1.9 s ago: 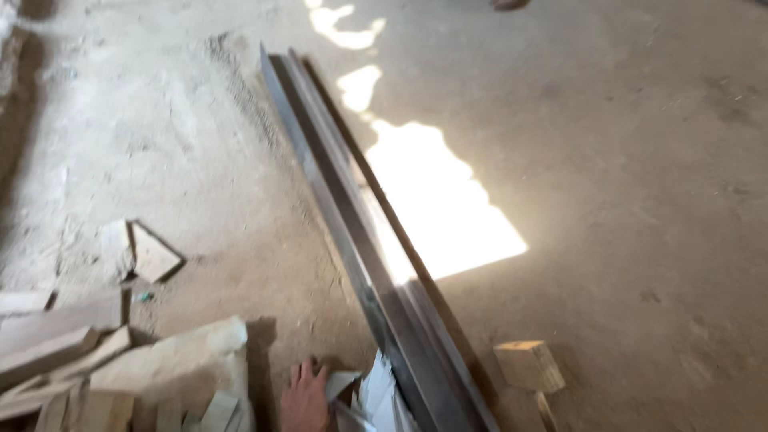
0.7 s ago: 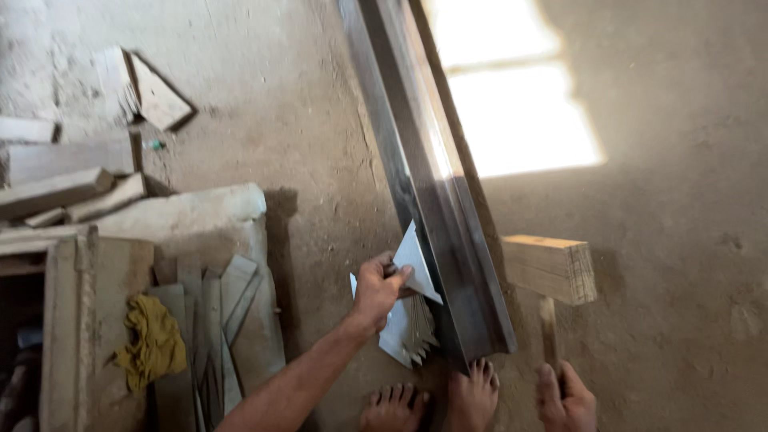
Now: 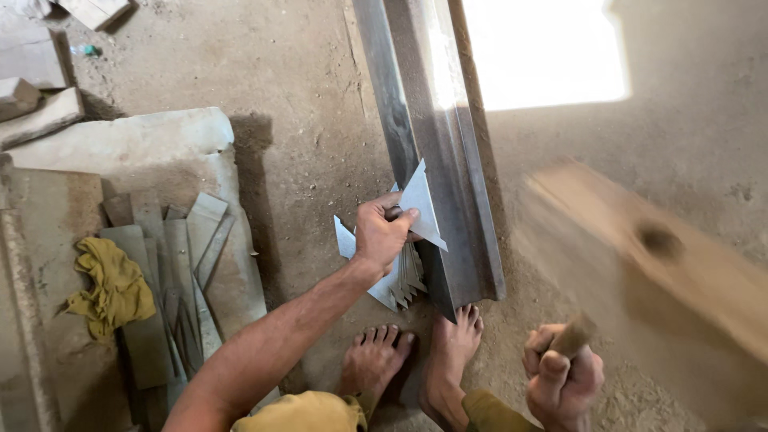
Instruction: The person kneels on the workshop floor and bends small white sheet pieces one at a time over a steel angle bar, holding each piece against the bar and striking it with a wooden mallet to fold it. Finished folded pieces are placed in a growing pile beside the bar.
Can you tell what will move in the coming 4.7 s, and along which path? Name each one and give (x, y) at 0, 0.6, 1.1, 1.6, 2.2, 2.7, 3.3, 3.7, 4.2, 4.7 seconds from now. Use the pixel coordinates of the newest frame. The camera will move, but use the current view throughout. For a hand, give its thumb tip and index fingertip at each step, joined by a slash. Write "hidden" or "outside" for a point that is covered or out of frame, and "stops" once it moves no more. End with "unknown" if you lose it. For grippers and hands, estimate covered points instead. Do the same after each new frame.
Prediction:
wooden mallet: (636, 288) (520, 231) (494, 238) (566, 218) (579, 252) (577, 261) (576, 268) (577, 268) (578, 263) (577, 258)
stack of sheet metal pieces: (391, 274) (391, 274) (391, 274) (391, 274) (391, 274) (391, 274) (390, 307) (383, 291) (377, 273) (371, 263)
triangular sheet metal piece: (420, 205) (422, 208) (422, 206) (418, 213) (354, 249) hidden hidden hidden hidden hidden
left hand: (416, 210)/(420, 196) (419, 211)/(422, 199) (420, 211)/(419, 198) (418, 217)/(418, 211) (357, 253)/(343, 207) (391, 275)/(421, 245) (391, 270)/(420, 268) (389, 270)/(419, 266) (381, 270)/(420, 265) (371, 280)/(392, 270)
right hand: (550, 348)/(533, 336) (515, 320)/(514, 329) (508, 316)/(509, 324) (551, 297)/(547, 317) (563, 302)/(570, 324) (563, 306)/(573, 333) (563, 311)/(577, 338) (564, 308)/(579, 336) stops

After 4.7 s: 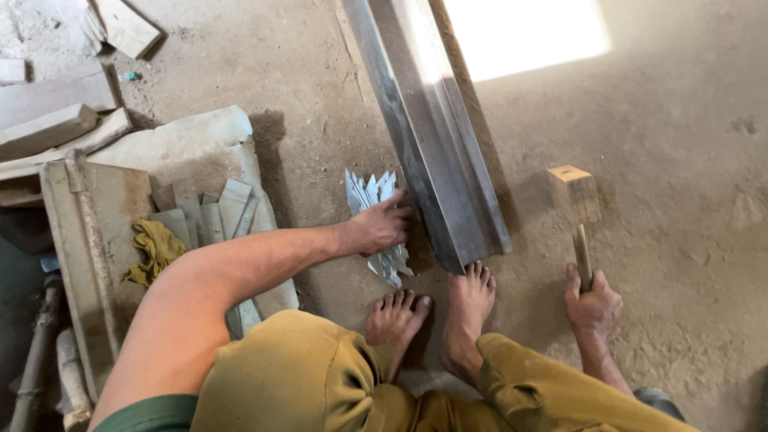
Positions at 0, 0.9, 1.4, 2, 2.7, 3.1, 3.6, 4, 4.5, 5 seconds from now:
wooden mallet: (575, 206) (569, 205) (538, 215) stops
stack of sheet metal pieces: (377, 226) (369, 214) (341, 139) (336, 135) (334, 147) stops
left hand: (381, 247)/(399, 237) (367, 233)/(374, 214) (367, 149)/(328, 114) (328, 139)/(300, 113) (303, 202)/(287, 188) (239, 181)/(202, 164) (155, 152)/(112, 138) (213, 164)/(184, 153) (242, 194)/(205, 179) (371, 153)/(370, 139)
right hand: (565, 251)/(584, 278) (442, 243)/(461, 245) (449, 260)/(461, 238) (444, 284)/(440, 259) (452, 270)/(456, 247) (356, 7)/outside unknown

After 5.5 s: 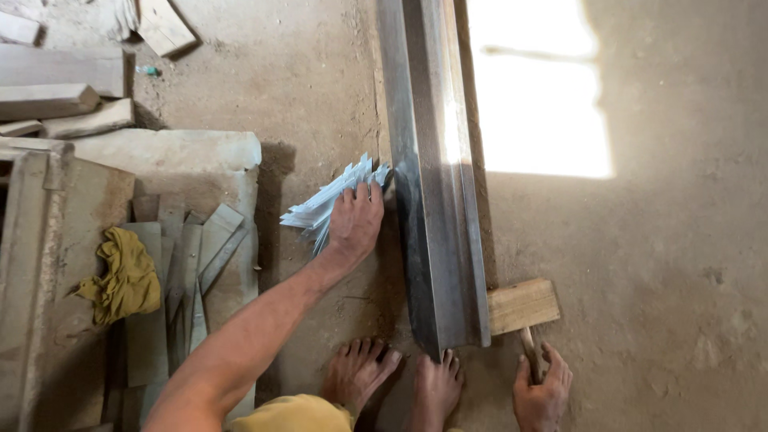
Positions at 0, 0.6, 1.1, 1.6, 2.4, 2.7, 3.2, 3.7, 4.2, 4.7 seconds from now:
wooden mallet: (523, 314) (594, 318) (519, 274) (554, 296) (558, 312) (630, 350) (544, 258) (683, 305) (506, 253) (560, 260)
triangular sheet metal piece: hidden (421, 261) (418, 261) (417, 264) (418, 261) (417, 260) (419, 255) (423, 251) (418, 255) (464, 232)
left hand: (375, 200)/(376, 175) (419, 263)/(419, 248) (417, 261)/(419, 250) (415, 263)/(420, 250) (415, 262)/(418, 247) (415, 261)/(417, 247) (422, 258)/(419, 249) (433, 249)/(417, 245) (424, 253)/(410, 259) (457, 219)/(457, 194)
right hand: (523, 358)/(546, 343) (576, 400)/(578, 388) (506, 366)/(498, 376) (513, 366)/(509, 383) (509, 376)/(503, 382) (527, 374)/(509, 385) (518, 359)/(501, 379) (571, 384)/(531, 384) (494, 352)/(481, 372) (540, 363)/(541, 347)

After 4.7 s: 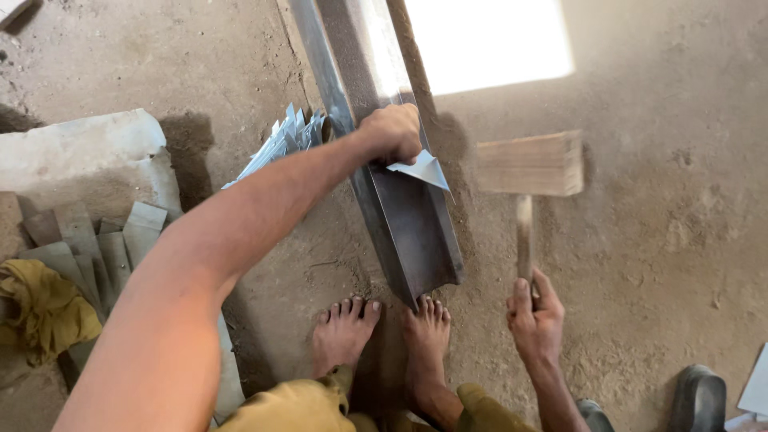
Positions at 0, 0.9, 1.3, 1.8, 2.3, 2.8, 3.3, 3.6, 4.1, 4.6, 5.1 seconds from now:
wooden mallet: (528, 178) (486, 182) (494, 202) (483, 209) (521, 220) (472, 235) (482, 194) (500, 206) (543, 177) (496, 196) (645, 238)
triangular sheet metal piece: (422, 170) (419, 174) (427, 178) (405, 254) (368, 189) (368, 188) (369, 188) (371, 189) stops
left hand: (412, 158)/(407, 129) (406, 165)/(401, 162) (408, 163)/(411, 167) (403, 252)/(403, 247) (353, 189)/(357, 185) (354, 187)/(352, 190) (354, 187)/(353, 184) (356, 187)/(354, 186) (355, 186)/(355, 184) (358, 186)/(363, 184) (371, 188)/(355, 171)
right hand: (521, 286)/(520, 270) (494, 291)/(497, 272) (508, 287)/(535, 258) (442, 272)/(448, 255) (518, 308)/(520, 313) (479, 306)/(487, 317) (489, 291)/(486, 308) (479, 288)/(485, 304) (511, 287)/(492, 301) (465, 287)/(470, 304) (555, 310)/(513, 310)

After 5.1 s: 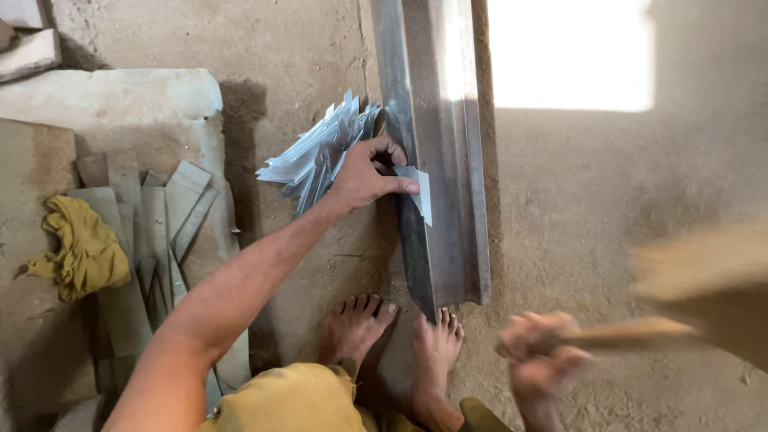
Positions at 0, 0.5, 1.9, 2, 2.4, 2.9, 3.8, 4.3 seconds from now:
wooden mallet: (708, 306) (595, 189) (547, 239) (522, 216) (582, 237) (467, 237) (511, 228) (518, 212)
triangular sheet metal piece: (418, 190) (416, 186) (489, 199) (487, 201) (508, 195) (575, 205) stops
left hand: (414, 190)/(400, 169) (416, 195)/(399, 174) (438, 232)/(447, 219) (437, 231)/(447, 220) (461, 229)/(478, 215) (347, 170)/(346, 146) (408, 225)/(411, 216) (412, 219)/(416, 211)
right hand: (585, 356)/(537, 344) (520, 289)/(493, 311) (522, 311)/(521, 293) (518, 309)/(517, 293) (547, 317)/(539, 299) (472, 317)/(466, 306) (499, 318)/(490, 318) (510, 318)/(497, 317)

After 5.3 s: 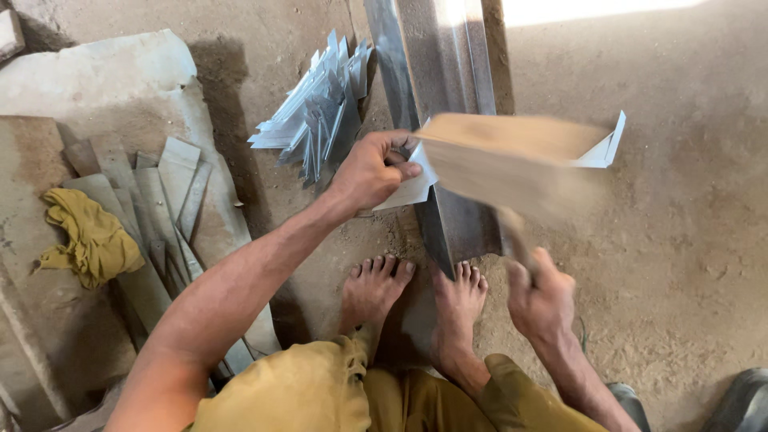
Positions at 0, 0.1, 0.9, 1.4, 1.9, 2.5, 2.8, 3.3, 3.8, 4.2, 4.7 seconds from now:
wooden mallet: (506, 180) (556, 154) (606, 184) (584, 144) (607, 162) (547, 144) (552, 150) (571, 143) (559, 147) (602, 182) (539, 172)
triangular sheet metal piece: (414, 180) (417, 171) (421, 166) (421, 164) (501, 131) (471, 129) (471, 131) (487, 264) (417, 145) (411, 143) (410, 143)
left hand: (418, 169)/(421, 158) (418, 169)/(420, 159) (418, 171)/(408, 165) (423, 167)/(402, 161) (473, 132)/(474, 119) (459, 117)/(459, 102) (453, 117)/(455, 101) (455, 276)/(472, 266) (407, 144)/(404, 143) (400, 144)/(396, 139) (403, 141)/(398, 138)
right hand: (525, 268)/(526, 270) (535, 263)/(531, 272) (519, 254)/(507, 266) (527, 254)/(506, 271) (569, 261)/(558, 265) (548, 263)/(549, 242) (542, 266)/(549, 245) (499, 267)/(500, 244) (561, 228)/(590, 221) (542, 276)/(531, 282) (530, 266)/(528, 282)

